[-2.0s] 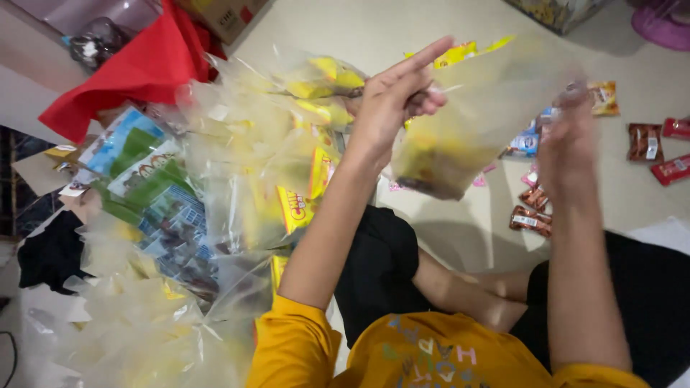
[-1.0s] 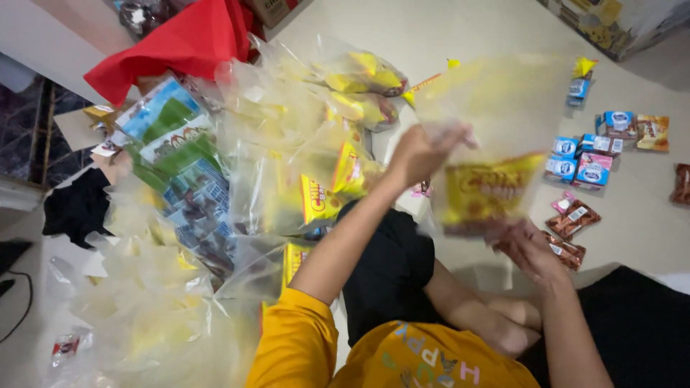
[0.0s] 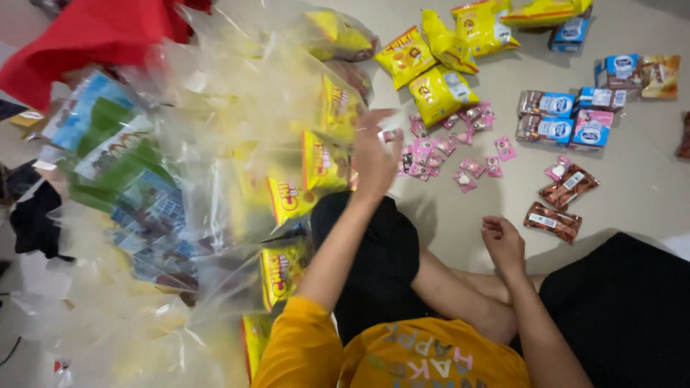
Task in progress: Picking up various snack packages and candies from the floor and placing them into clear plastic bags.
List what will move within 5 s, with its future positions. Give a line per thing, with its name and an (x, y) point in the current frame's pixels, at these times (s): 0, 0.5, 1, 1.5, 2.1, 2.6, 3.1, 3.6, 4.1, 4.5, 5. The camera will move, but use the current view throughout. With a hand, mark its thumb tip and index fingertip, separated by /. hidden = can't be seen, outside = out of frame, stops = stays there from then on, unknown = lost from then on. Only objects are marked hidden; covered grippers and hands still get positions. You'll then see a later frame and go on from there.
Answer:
clear plastic bag: hidden hidden hidden outside outside (643, 313) (480, 223) (483, 187) (478, 182) (481, 186) (473, 165)
pile of small pink candies: (447, 149) (468, 149) (481, 162) (478, 148) stops
left hand: (400, 130)/(391, 112) (455, 147)/(432, 126) (445, 158)/(446, 146) (448, 167)/(439, 156) (488, 205)/(489, 185) (527, 263)/(535, 242) (426, 179)/(420, 170) (461, 238)/(475, 216) (482, 243)/(486, 222) (449, 196)/(456, 192) (440, 185)/(446, 186)
right hand: (483, 229)/(485, 218) outside outside outside outside (592, 298)/(682, 278) (510, 285)/(511, 284) (500, 217)/(502, 217) (496, 213)/(502, 219) (533, 204)/(563, 206) (508, 217)/(483, 197)

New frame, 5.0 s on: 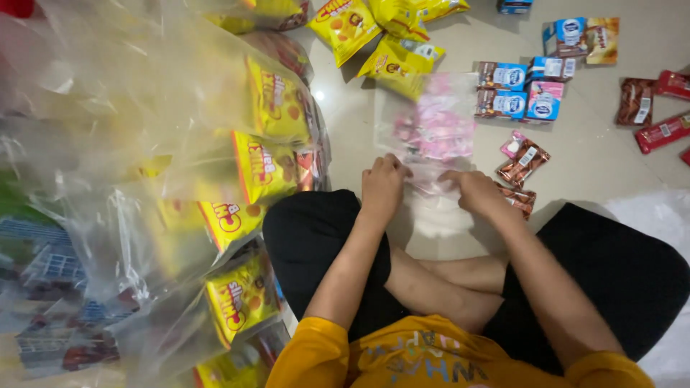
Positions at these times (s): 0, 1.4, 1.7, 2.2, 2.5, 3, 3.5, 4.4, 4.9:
clear plastic bag: (429, 151) (417, 169) (422, 171) (424, 166) (428, 165) (439, 156) (425, 162) stops
blue and brown milk carton: (501, 105) (432, 183) (432, 178) (437, 177) (441, 176) (447, 170) (438, 176) stops
brown snack packet: (635, 102) (635, 102) (635, 102) (635, 102) (635, 102) (638, 111) (459, 149) (440, 162) (442, 160)
left hand: (399, 179)/(405, 179) (416, 201)/(428, 160) (410, 193)/(425, 150) (412, 183)/(422, 149) (410, 184)/(427, 149) (413, 177)/(426, 139) (416, 191)/(425, 143) (412, 189)/(422, 142) (409, 190)/(421, 146)
right hand: (466, 201)/(441, 182) (441, 207)/(438, 172) (458, 183)/(445, 169) (506, 134)/(501, 125) (598, 127)/(616, 103) (638, 114)/(639, 115) (461, 165)/(467, 146) (484, 158)/(470, 139) (610, 153)/(630, 129)

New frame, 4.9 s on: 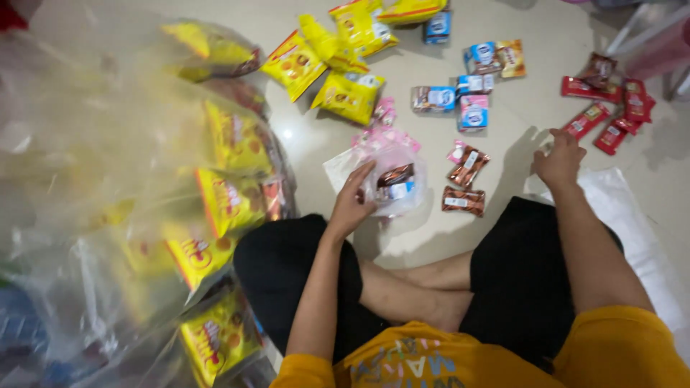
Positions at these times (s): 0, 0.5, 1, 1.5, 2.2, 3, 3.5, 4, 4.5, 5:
clear plastic bag: (383, 181) (392, 177) (391, 179) (386, 191) (374, 182) (369, 178) (365, 174) (359, 167) (365, 172) (365, 172)
blue and brown milk carton: (396, 192) (400, 190) (400, 192) (395, 198) (385, 196) (385, 192) (379, 186) (374, 179) (388, 182) hidden
brown snack packet: (396, 175) (404, 172) (401, 176) (392, 184) (384, 181) (374, 177) (366, 171) (359, 165) (367, 168) hidden
red wafer packet: (585, 121) (577, 130) (529, 151) (430, 151) (394, 175) (386, 184) (380, 183) (376, 180) (378, 182) hidden
yellow Chiki snack bag: (348, 96) (348, 96) (348, 96) (348, 96) (348, 96) (348, 96) (348, 96) (348, 91) (419, 108) (359, 222)
left hand: (371, 206)/(374, 164) (375, 208)/(382, 166) (371, 211)/(378, 169) (375, 214)/(378, 171) (375, 208)/(374, 163) (364, 207)/(357, 160) (351, 199)/(344, 159) (350, 196)/(343, 151) (353, 198)/(345, 156) (357, 199)/(344, 168)
right hand: (539, 151)/(549, 130) (541, 137)/(565, 125) (535, 174)/(554, 153) (431, 163)/(444, 146) (400, 176)/(394, 179) (409, 165)/(389, 160) (388, 130)/(375, 117) (365, 120)/(350, 89) (429, 98)/(422, 90) (381, 218)/(379, 206)

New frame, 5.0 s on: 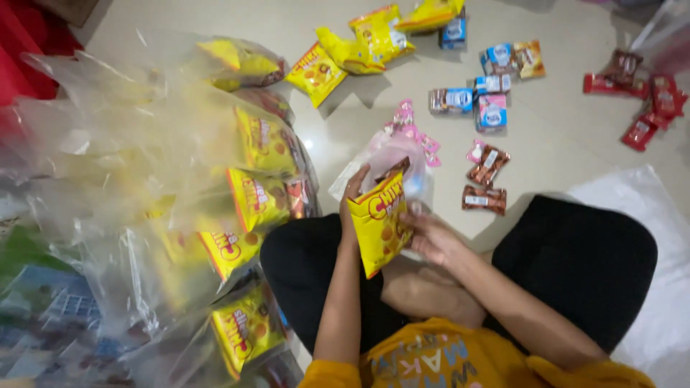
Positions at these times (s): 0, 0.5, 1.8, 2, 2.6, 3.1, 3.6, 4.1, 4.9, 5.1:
clear plastic bag: (386, 170) (369, 166) (388, 177) (394, 182) (400, 204) (401, 201) (401, 189) (392, 183) stops
yellow Chiki snack bag: (381, 219) (407, 174) (399, 182) (396, 183) (398, 210) (403, 207) (409, 196) (398, 190) (394, 184) (395, 182)
small pink candy: hidden hidden (440, 200) (440, 200) hidden hidden (426, 173) hidden hidden hidden
small pink candy: hidden hidden hidden hidden hidden hidden hidden hidden (431, 141) (416, 138)
left hand: (378, 196)/(366, 167) (373, 193)/(368, 165) (381, 203)/(372, 165) (377, 202)/(369, 164) (369, 242)/(374, 200) (371, 239)/(376, 195) (380, 220)/(373, 174) (371, 219)/(353, 173) (366, 210)/(341, 167) (365, 212)/(347, 167)
right hand: (402, 213)/(400, 203) (408, 198)/(398, 190) (432, 192)/(418, 173) (433, 186)/(416, 164) (431, 217)/(428, 204) (445, 201)/(446, 191) (435, 174)/(438, 164) (408, 170)/(408, 168) (430, 144)/(442, 138) (423, 143)/(436, 134)

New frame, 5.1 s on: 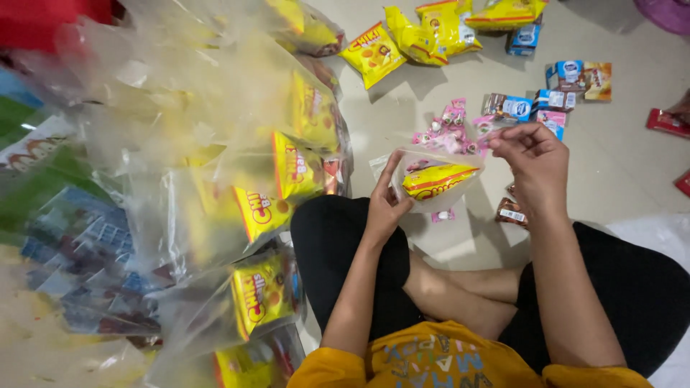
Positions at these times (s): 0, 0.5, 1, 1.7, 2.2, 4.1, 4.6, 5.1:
clear plastic bag: (437, 178) (435, 173) (443, 171) (314, 135) (319, 142) stops
yellow Chiki snack bag: (439, 180) (436, 178) (445, 188) (335, 140) (342, 151) stops
left hand: (409, 203)/(400, 154) (402, 199)/(412, 153) (455, 207)/(422, 120) (277, 136)/(276, 150) (403, 216)/(402, 176) (458, 240)/(469, 225) (467, 234)/(468, 211) (550, 300)/(547, 238)
right hand: (490, 144)/(507, 137) (478, 175)/(465, 156) (525, 129)/(498, 139) (584, 214)/(583, 196) (663, 251)/(661, 233) (651, 371)/(645, 387) unknown

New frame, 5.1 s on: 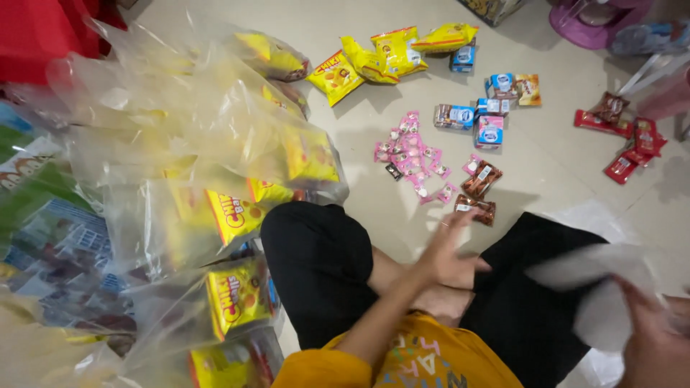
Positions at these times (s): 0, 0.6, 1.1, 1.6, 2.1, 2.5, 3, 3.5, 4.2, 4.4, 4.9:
clear plastic bag: (598, 286) (547, 283) (496, 279) (469, 259) (443, 304) (431, 273) (437, 264) (447, 217) (394, 208) (350, 147) (388, 154)
left hand: (487, 266)/(479, 211) (436, 233)/(448, 217) (361, 198)/(426, 199) (412, 261)/(409, 238) (451, 322)/(426, 300) (431, 254)/(417, 270) (403, 240)/(397, 238) (409, 255)/(425, 255) (366, 208)/(375, 203) (326, 173)/(312, 156) (372, 187)/(376, 163)
right hand: (617, 284)/(638, 287) (632, 264)/(635, 266) (569, 274)/(571, 268) (506, 257)/(543, 208) (428, 277)/(421, 269) (463, 244)/(470, 244) (488, 254)/(470, 253) (476, 247)/(455, 236) (428, 239)/(416, 205) (424, 213)/(415, 206) (453, 143)/(452, 118)

